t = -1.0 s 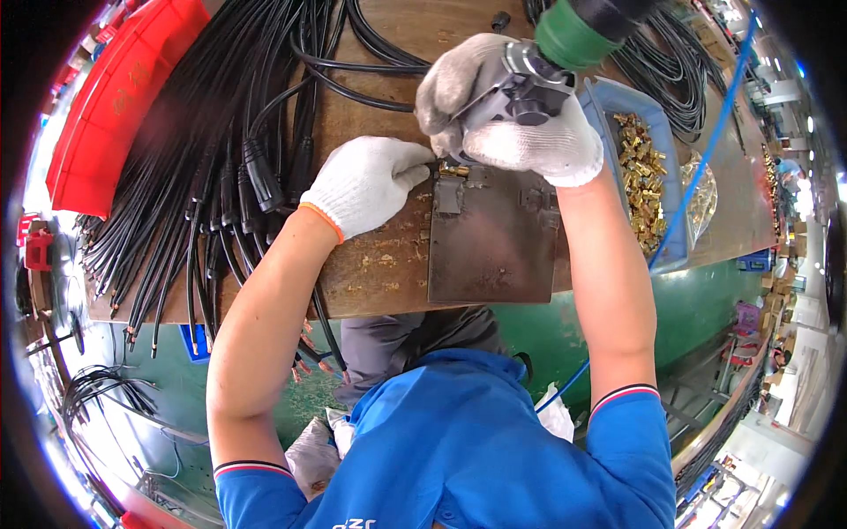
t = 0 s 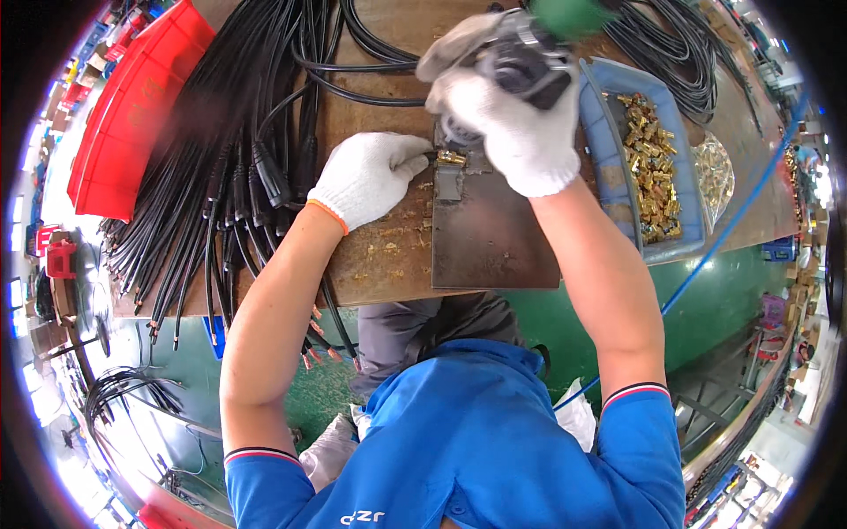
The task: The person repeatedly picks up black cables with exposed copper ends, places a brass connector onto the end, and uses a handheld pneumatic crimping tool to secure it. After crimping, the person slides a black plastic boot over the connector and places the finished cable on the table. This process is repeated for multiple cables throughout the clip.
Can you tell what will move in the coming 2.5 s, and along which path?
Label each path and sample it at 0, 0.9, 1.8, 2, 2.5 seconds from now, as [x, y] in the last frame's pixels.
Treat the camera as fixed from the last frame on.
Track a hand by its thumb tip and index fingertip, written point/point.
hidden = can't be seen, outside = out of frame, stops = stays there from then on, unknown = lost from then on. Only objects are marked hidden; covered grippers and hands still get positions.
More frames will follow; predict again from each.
green and silver pneumatic tool: [532, 56] [662, 116] [658, 159] stops
black cable with brass connector: [437, 156] [437, 165] [465, 166] [452, 156] [503, 209]
black plastic boot: [270, 176] hidden hidden [325, 190] [415, 214]
left hand: [421, 160]/[423, 148] [430, 180]/[437, 159] [369, 228]/[380, 134] [312, 217]/[326, 157] [394, 228]/[405, 182]
right hand: [441, 77]/[442, 49] [635, 115]/[657, 105] [564, 142]/[538, 136] [577, 130]/[549, 124] [590, 241]/[580, 213]

